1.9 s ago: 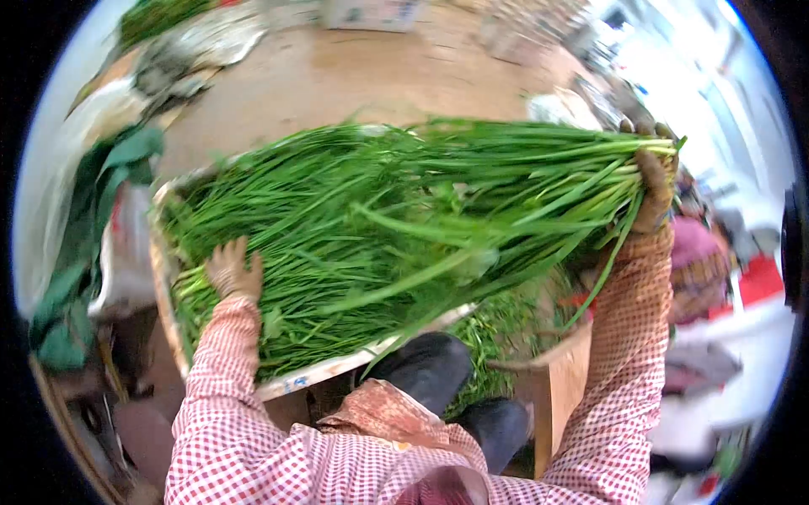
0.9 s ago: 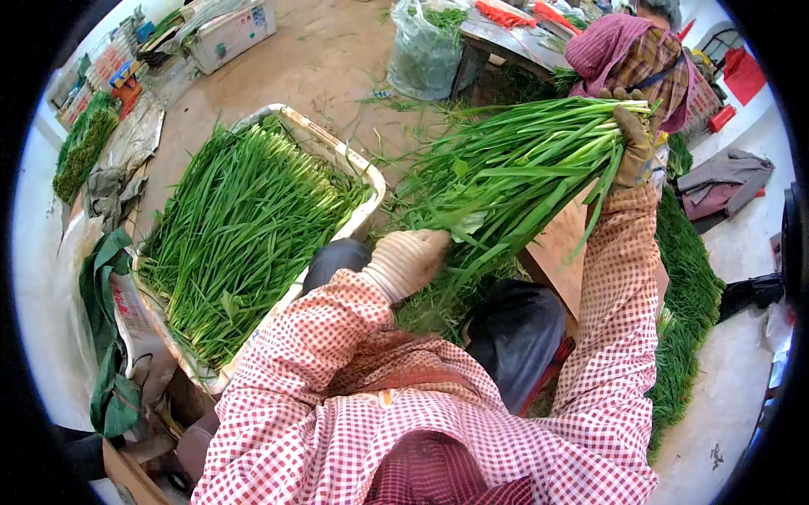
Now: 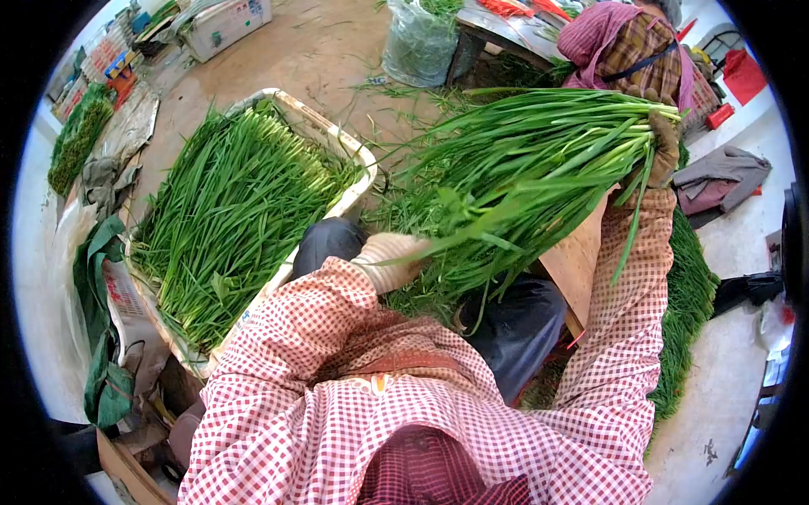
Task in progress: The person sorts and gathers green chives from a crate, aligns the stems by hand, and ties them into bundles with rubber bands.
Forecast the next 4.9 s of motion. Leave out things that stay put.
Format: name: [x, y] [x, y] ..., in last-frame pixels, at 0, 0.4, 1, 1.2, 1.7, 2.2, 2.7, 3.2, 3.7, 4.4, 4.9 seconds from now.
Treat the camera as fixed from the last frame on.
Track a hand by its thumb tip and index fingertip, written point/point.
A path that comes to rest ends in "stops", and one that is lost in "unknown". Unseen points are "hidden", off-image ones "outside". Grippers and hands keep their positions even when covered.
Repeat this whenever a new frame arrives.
bunch of green chives: [537, 170] [540, 164] [557, 164] [577, 124] [472, 153] [400, 203] [470, 172] [662, 139] [625, 131] [510, 118] [398, 231]
left hand: [416, 263]/[422, 252] [466, 227]/[474, 189] [389, 289]/[386, 285] [386, 282]/[391, 270] [381, 164]/[480, 206] [314, 218]/[379, 200] [446, 221]/[466, 184] [623, 214]/[636, 171] [609, 185]/[613, 156] [449, 219]/[434, 168] [384, 272]/[400, 261]
right hand: [654, 113]/[654, 93] [655, 115]/[654, 93] [679, 108]/[675, 87] [689, 83]/[689, 65] [455, 199]/[460, 159] [339, 369]/[291, 348] [506, 211]/[501, 185] [653, 203]/[649, 154] [614, 171]/[617, 137] [494, 135]/[474, 102] [369, 318]/[337, 318]

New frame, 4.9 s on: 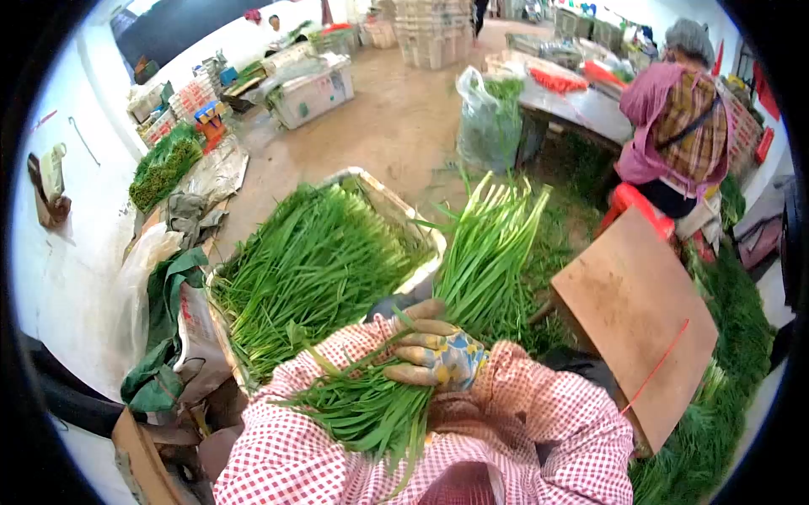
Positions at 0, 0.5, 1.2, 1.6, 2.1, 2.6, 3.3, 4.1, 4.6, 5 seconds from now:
bunch of green chives: [455, 303] [439, 311] [450, 369] [458, 368] [466, 361] hidden hidden hidden [448, 366] [448, 365]
left hand: [441, 338]/[457, 331] [409, 368]/[434, 332] [425, 425]/[432, 381] [437, 419]/[420, 363] [453, 418]/[430, 361] unknown
right hand: [420, 371]/[393, 366] [501, 355]/[476, 335] [592, 300]/[587, 298] [534, 336]/[530, 332] [507, 343]/[518, 317] [503, 334]/[501, 326] [533, 257]/[530, 256] [491, 289]/[488, 286] [484, 361]/[490, 325] [523, 289]/[521, 288]

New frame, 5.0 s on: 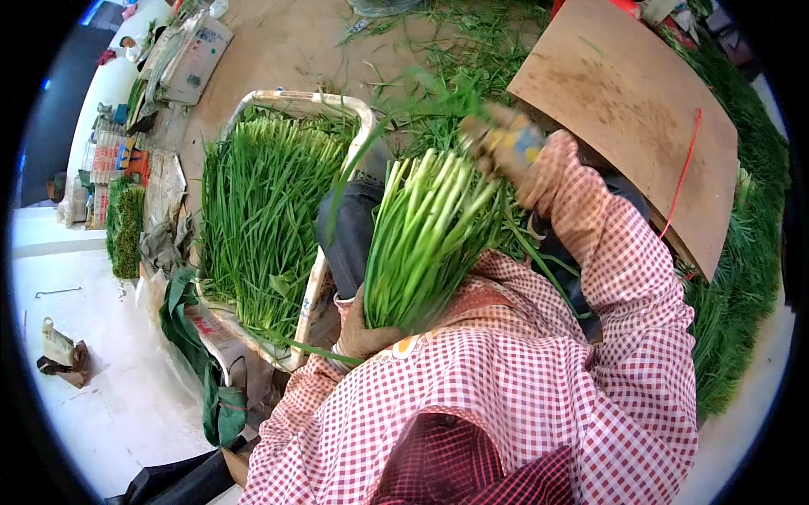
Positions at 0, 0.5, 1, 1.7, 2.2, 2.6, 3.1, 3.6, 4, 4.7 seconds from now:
bunch of green chives: [423, 246] [415, 245] [408, 244] [409, 248] [410, 243] [408, 242] [398, 249] [407, 248] [389, 256] [398, 252]
right hand: [462, 118]/[465, 116] [489, 228]/[490, 177] [558, 112]/[550, 118] [447, 188]/[452, 141] [474, 125]/[471, 129] [502, 200]/[503, 179] [429, 244]/[444, 220] [602, 61]/[602, 53] [490, 154]/[485, 143] [469, 131]/[467, 114]

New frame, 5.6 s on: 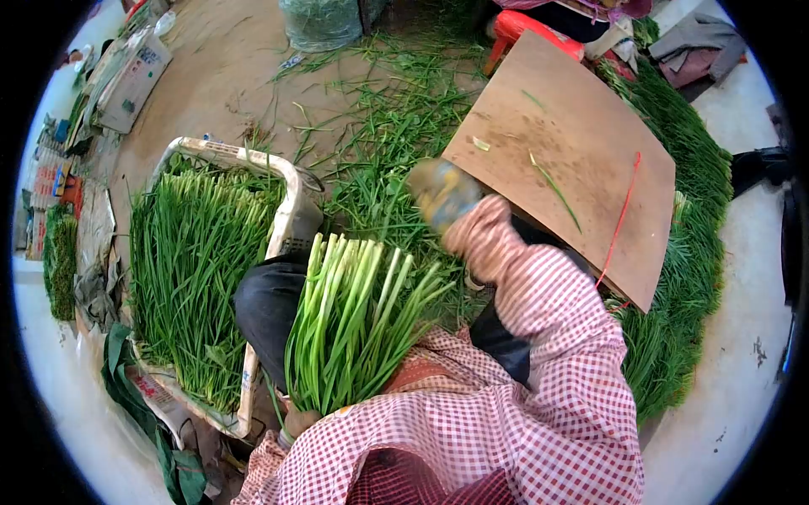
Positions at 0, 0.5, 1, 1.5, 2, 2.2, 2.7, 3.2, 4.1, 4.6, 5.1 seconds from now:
bunch of green chives: [348, 328] [353, 328] [361, 321] [342, 331] [350, 335] [350, 336] [355, 338] [360, 337] [357, 332] [347, 328] [409, 338]
left hand: [318, 414]/[316, 371] [319, 418]/[317, 371] [332, 416]/[323, 368] [319, 402]/[324, 360] [334, 401]/[314, 368] [335, 404]/[320, 364] [331, 410]/[316, 367] [329, 409]/[312, 363] [326, 421]/[308, 369] [339, 434]/[289, 362] [368, 424]/[351, 365]
right hand: [424, 188]/[421, 189] [423, 198]/[426, 163] [363, 238]/[368, 223] [367, 319]/[362, 273] [363, 316]/[355, 258] [368, 305]/[356, 265] [377, 260]/[361, 249] [390, 260]/[389, 250] [439, 291]/[434, 291] [398, 292]/[393, 283] [410, 246]/[385, 238]

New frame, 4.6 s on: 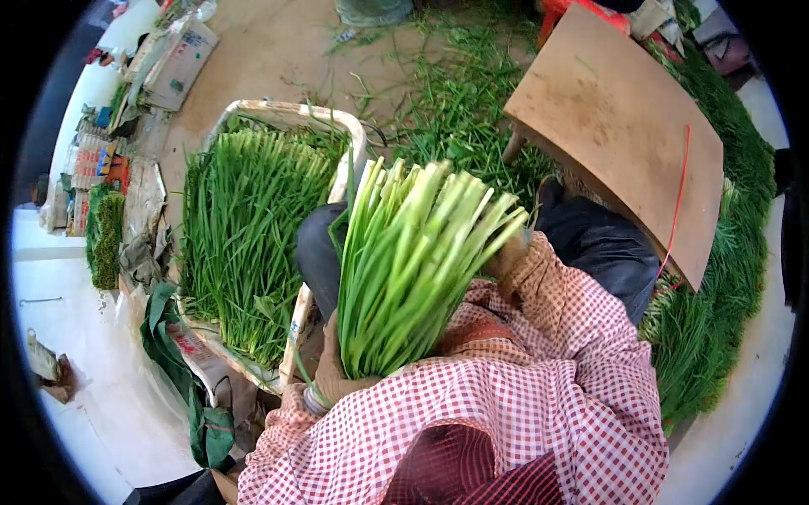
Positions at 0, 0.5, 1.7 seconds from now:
bunch of green chives: [407, 271] [473, 275] [472, 279]
left hand: [387, 380]/[344, 299] [421, 368]/[410, 301] [433, 355]/[458, 282]
right hand: [459, 243]/[454, 236] [477, 181]/[452, 176] [450, 193]/[436, 197]

